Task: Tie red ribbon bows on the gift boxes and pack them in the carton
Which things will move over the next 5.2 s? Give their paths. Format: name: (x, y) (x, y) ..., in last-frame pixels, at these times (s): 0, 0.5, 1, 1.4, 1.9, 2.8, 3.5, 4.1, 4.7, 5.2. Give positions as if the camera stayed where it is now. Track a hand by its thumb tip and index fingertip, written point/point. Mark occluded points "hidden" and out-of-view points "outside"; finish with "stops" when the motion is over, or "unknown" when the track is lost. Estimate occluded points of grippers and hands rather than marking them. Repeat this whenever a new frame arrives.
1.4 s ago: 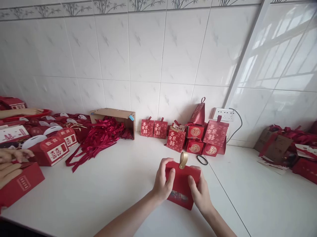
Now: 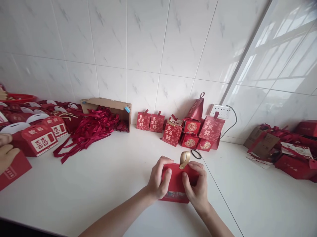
red windowed gift box with gold loop handle: (177, 182) (177, 183) (174, 186) (169, 183) (173, 182) (174, 183) (175, 184) stops
left hand: (168, 169)/(173, 164) (170, 170)/(174, 164) (174, 168)/(174, 167) (171, 162)/(174, 161) (173, 161)/(175, 159) (175, 165)/(183, 162) (176, 165)/(184, 163) (175, 165)/(180, 164) (178, 167)/(178, 156) (178, 166)/(175, 163)
right hand: (186, 172)/(189, 166) (186, 172)/(189, 167) (184, 175)/(186, 169) (179, 169)/(181, 164) (180, 168)/(183, 164) (182, 167)/(186, 167) (182, 167)/(188, 168) (182, 168)/(179, 166) (183, 168)/(181, 170) (183, 170)/(184, 175)

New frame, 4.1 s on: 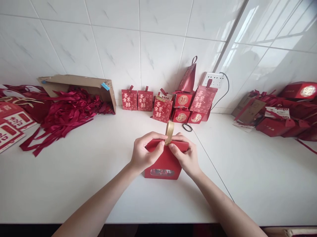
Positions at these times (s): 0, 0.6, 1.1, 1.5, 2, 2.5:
red windowed gift box with gold loop handle: (164, 160) (165, 160) (166, 159) (167, 156) (180, 141) (171, 132)
left hand: (163, 141)/(167, 139) (166, 142)/(165, 131) (165, 141)/(162, 138) (164, 140)/(160, 127) (174, 161)/(167, 131) (168, 147)/(156, 125)
right hand: (170, 143)/(167, 141) (171, 142)/(169, 145) (171, 144)/(173, 149) (177, 137)/(176, 141) (204, 125)/(198, 121) (188, 124)/(182, 124)

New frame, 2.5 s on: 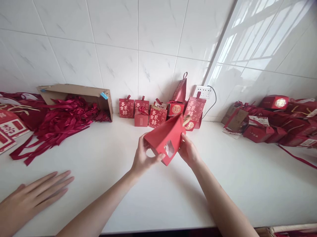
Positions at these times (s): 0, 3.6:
red windowed gift box with gold loop handle: (166, 140) (170, 152)
left hand: (163, 153)/(152, 133) (163, 161)/(164, 158)
right hand: (181, 132)/(176, 132) (182, 144)/(187, 132)

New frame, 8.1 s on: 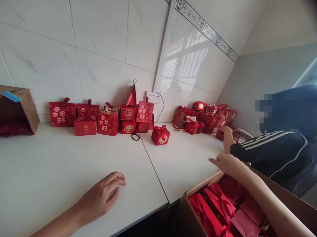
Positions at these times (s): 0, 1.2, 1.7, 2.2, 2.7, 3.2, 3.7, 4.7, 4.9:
red faceted gift box with red ribbon bow: (160, 136) (88, 156) stops
left hand: (118, 187)/(124, 188) (80, 154)/(83, 140) (80, 159)/(83, 144) (89, 157)/(84, 146) (91, 158)/(86, 146) (87, 154)/(77, 158) (81, 153)/(71, 163) stops
right hand: (207, 160)/(213, 164) (111, 147)/(110, 143) (99, 154)/(109, 160) (102, 180)/(108, 182) (102, 150)/(110, 153) (101, 152)/(110, 155) (104, 150)/(112, 154) (92, 175)/(107, 140) (94, 176)/(107, 137)

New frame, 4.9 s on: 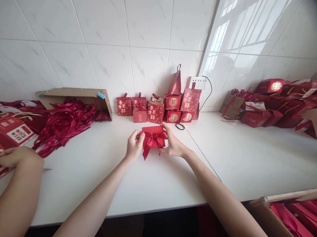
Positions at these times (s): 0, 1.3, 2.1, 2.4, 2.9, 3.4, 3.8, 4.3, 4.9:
left hand: (145, 133)/(140, 140) (160, 148)/(161, 148) (158, 155)/(164, 153) (157, 162)/(164, 160) (157, 161)/(161, 161) (156, 159)/(158, 159) (156, 161)/(159, 165) stops
right hand: (156, 153)/(161, 123) (154, 145)/(167, 122) (152, 148)/(168, 123) (158, 146)/(170, 124) (150, 156)/(170, 125) (150, 159)/(173, 127) stops

